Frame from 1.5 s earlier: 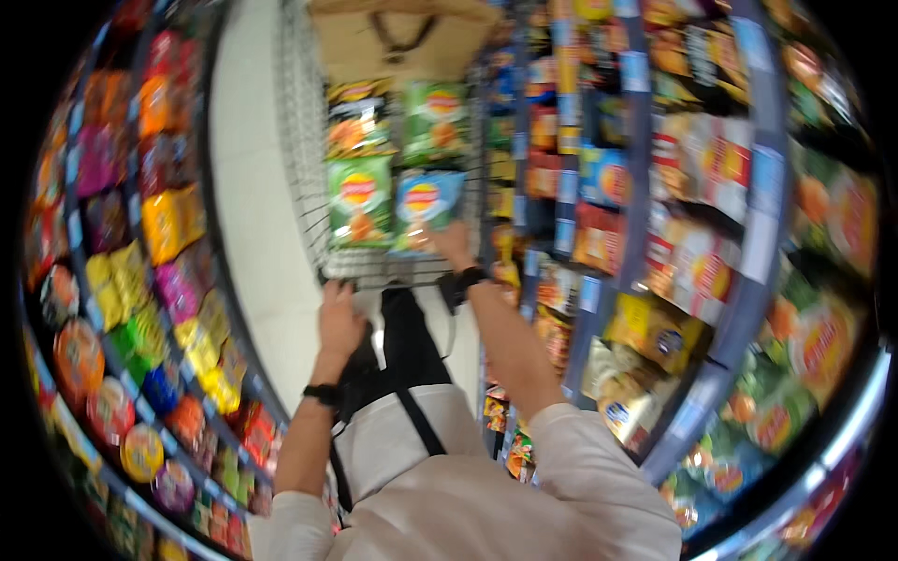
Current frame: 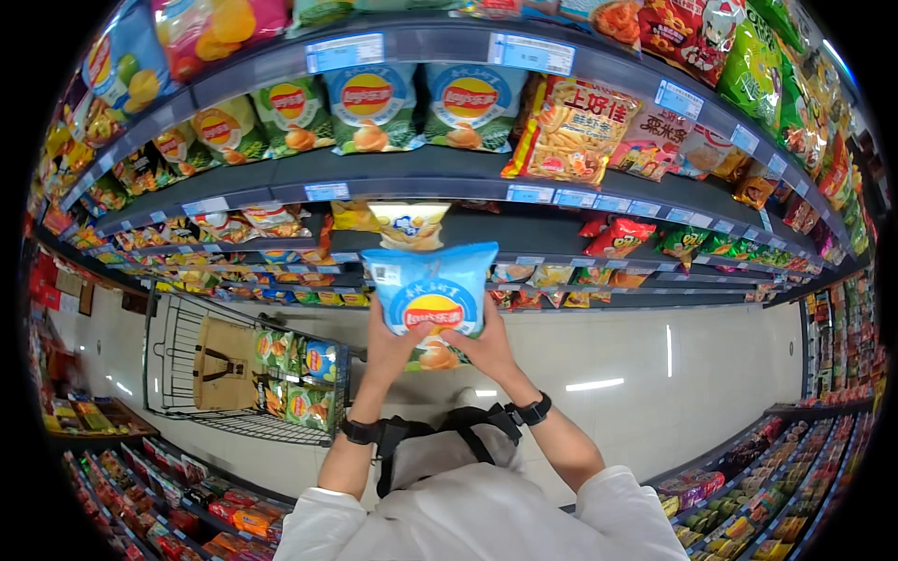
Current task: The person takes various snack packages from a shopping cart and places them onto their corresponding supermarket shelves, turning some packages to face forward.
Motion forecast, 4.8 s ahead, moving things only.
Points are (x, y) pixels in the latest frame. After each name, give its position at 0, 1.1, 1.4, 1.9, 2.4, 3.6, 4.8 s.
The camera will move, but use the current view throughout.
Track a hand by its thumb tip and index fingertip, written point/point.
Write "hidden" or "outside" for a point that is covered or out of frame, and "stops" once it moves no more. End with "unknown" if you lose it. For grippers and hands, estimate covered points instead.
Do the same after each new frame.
light blue Lay's chip bag: (431, 304) (422, 124) (440, 130) (457, 130) (472, 121) stops
left hand: (431, 318)/(400, 286) (424, 149)/(379, 117) (436, 146)/(379, 115) (454, 146)/(390, 116) (474, 151)/(402, 107) (378, 120)/(351, 95) (375, 413)/(378, 418)
right hand: (443, 328)/(461, 288) (502, 233)/(508, 216) (519, 224)/(520, 207) (528, 210)/(530, 193) (516, 208)/(516, 195) (399, 193)/(396, 161) (446, 332)/(435, 323)

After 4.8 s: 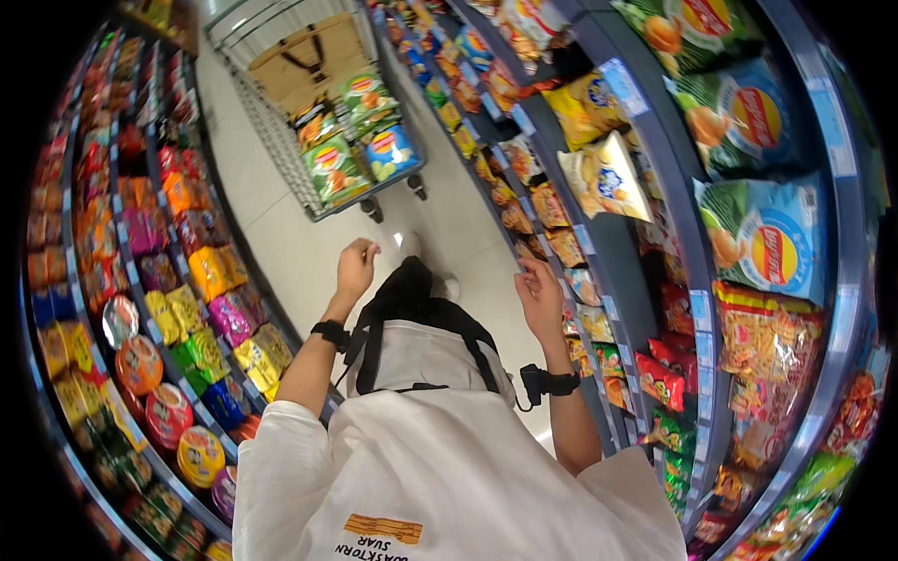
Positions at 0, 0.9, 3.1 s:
left hand: (381, 247)/(377, 252) (338, 224)/(337, 219) (327, 180)/(320, 151)
right hand: (519, 278)/(522, 262) (406, 233)/(411, 224) (382, 161)/(375, 136)

